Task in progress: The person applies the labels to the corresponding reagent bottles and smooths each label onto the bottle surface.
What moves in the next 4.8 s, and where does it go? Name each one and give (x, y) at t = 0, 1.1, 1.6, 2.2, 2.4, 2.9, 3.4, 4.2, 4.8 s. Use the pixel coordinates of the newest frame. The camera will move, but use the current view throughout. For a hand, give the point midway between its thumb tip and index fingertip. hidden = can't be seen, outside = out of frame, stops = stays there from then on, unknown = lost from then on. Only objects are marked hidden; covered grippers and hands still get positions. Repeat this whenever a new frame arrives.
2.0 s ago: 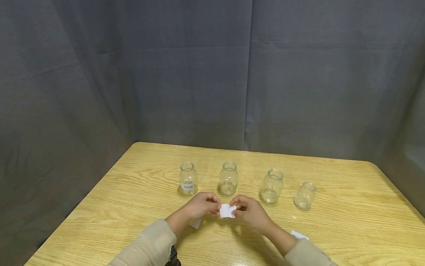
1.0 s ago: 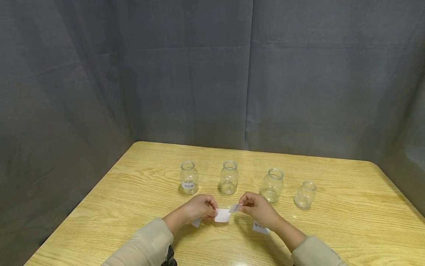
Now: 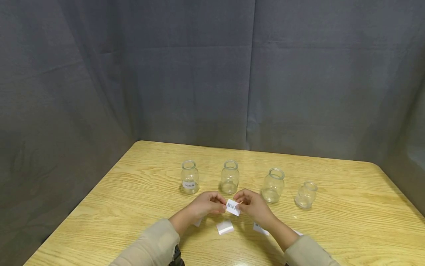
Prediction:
white printed label: (233, 208) (231, 198) (233, 195) (233, 194) (232, 192) (231, 189) stops
left hand: (226, 202) (227, 199) (228, 196) (227, 191) (227, 190) (226, 187) (225, 185) (224, 182) (224, 181)
right hand: (235, 200) (236, 191) (238, 191) (237, 187) (236, 187) (236, 185) (236, 184) (236, 181) (234, 180)

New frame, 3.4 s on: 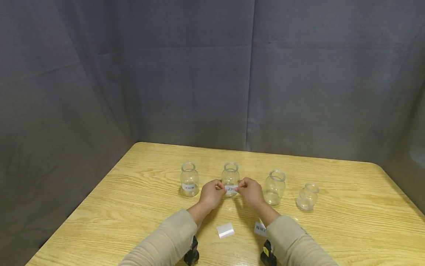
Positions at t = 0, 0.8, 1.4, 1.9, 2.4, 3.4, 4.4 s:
left hand: (226, 187) (224, 184) (225, 183) (224, 183) (223, 182) (230, 200) (251, 216)
right hand: (236, 186) (236, 183) (235, 182) (234, 182) (236, 184) (250, 203) (264, 227)

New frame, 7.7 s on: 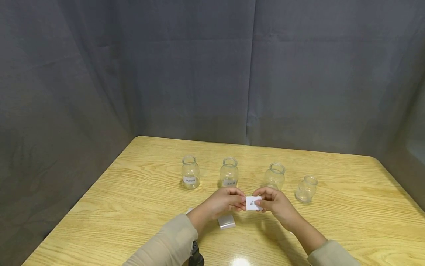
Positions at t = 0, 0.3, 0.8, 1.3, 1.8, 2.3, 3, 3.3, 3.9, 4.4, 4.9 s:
white printed label: (254, 203) (253, 204) (253, 206) (253, 207) (252, 204) (254, 205) (256, 210) (257, 211) (261, 214) (270, 212) (276, 210)
glossy white backing paper: hidden hidden hidden hidden hidden hidden (253, 210) (251, 210) (252, 213) (260, 215) (262, 220)
left hand: (245, 196) (245, 196) (244, 199) (244, 199) (245, 198) (251, 201) (250, 201) (246, 201) (249, 204) (255, 207) (257, 210)
right hand: (252, 196) (252, 197) (252, 199) (251, 199) (259, 197) (253, 203) (255, 203) (255, 203) (260, 206) (268, 205) (274, 203)

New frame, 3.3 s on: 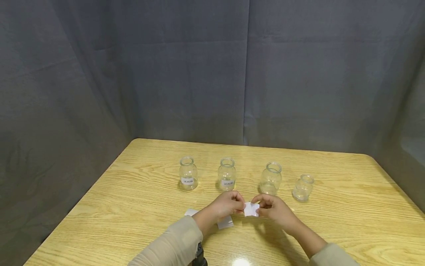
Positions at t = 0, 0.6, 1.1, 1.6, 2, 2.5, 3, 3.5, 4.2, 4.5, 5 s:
white printed label: (255, 210) (258, 213) (268, 211) (273, 209) (272, 207) (270, 204) (270, 198) (273, 194) (271, 190) stops
glossy white backing paper: (248, 210) (250, 213) (258, 214) (259, 219) (257, 225) stops
left hand: (244, 201) (247, 204) (253, 207) (254, 210) (254, 208) (261, 198) (261, 194) (264, 190) (264, 187) stops
right hand: (252, 203) (257, 205) (265, 204) (272, 202) (270, 201) (268, 198) (270, 193) (274, 189) stops

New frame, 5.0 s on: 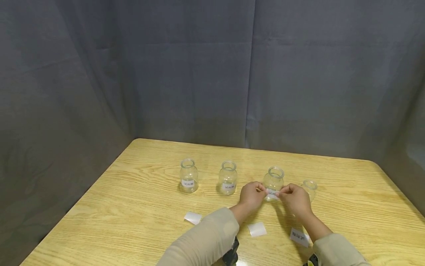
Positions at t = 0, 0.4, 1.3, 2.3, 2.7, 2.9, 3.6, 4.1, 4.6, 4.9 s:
white printed label: (299, 237) (299, 237) (299, 237) (299, 237) (299, 237) (297, 236) (297, 236) (293, 217) (290, 211) (290, 202)
left hand: (265, 189) (265, 188) (265, 186) (263, 191) (269, 201) (273, 205) (282, 218) (282, 208) (281, 200) (279, 196)
right hand: (275, 191) (277, 185) (276, 187) (284, 203) (290, 221) (294, 230) (294, 228) (290, 207) (287, 199) (285, 200)

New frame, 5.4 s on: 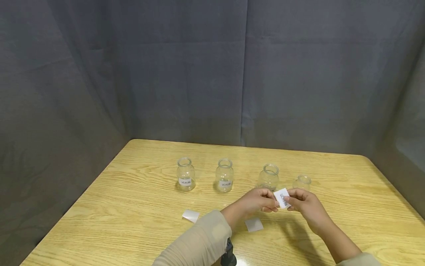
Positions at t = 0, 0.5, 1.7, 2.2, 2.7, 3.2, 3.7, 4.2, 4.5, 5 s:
white printed label: (283, 199) (279, 206) (281, 210) (281, 211) (280, 211) (278, 207) (277, 206) (279, 212) (281, 212) (285, 214)
right hand: (279, 193) (277, 198) (277, 201) (277, 202) (276, 203) (283, 198) (275, 204) (275, 206) (276, 205) (284, 209)

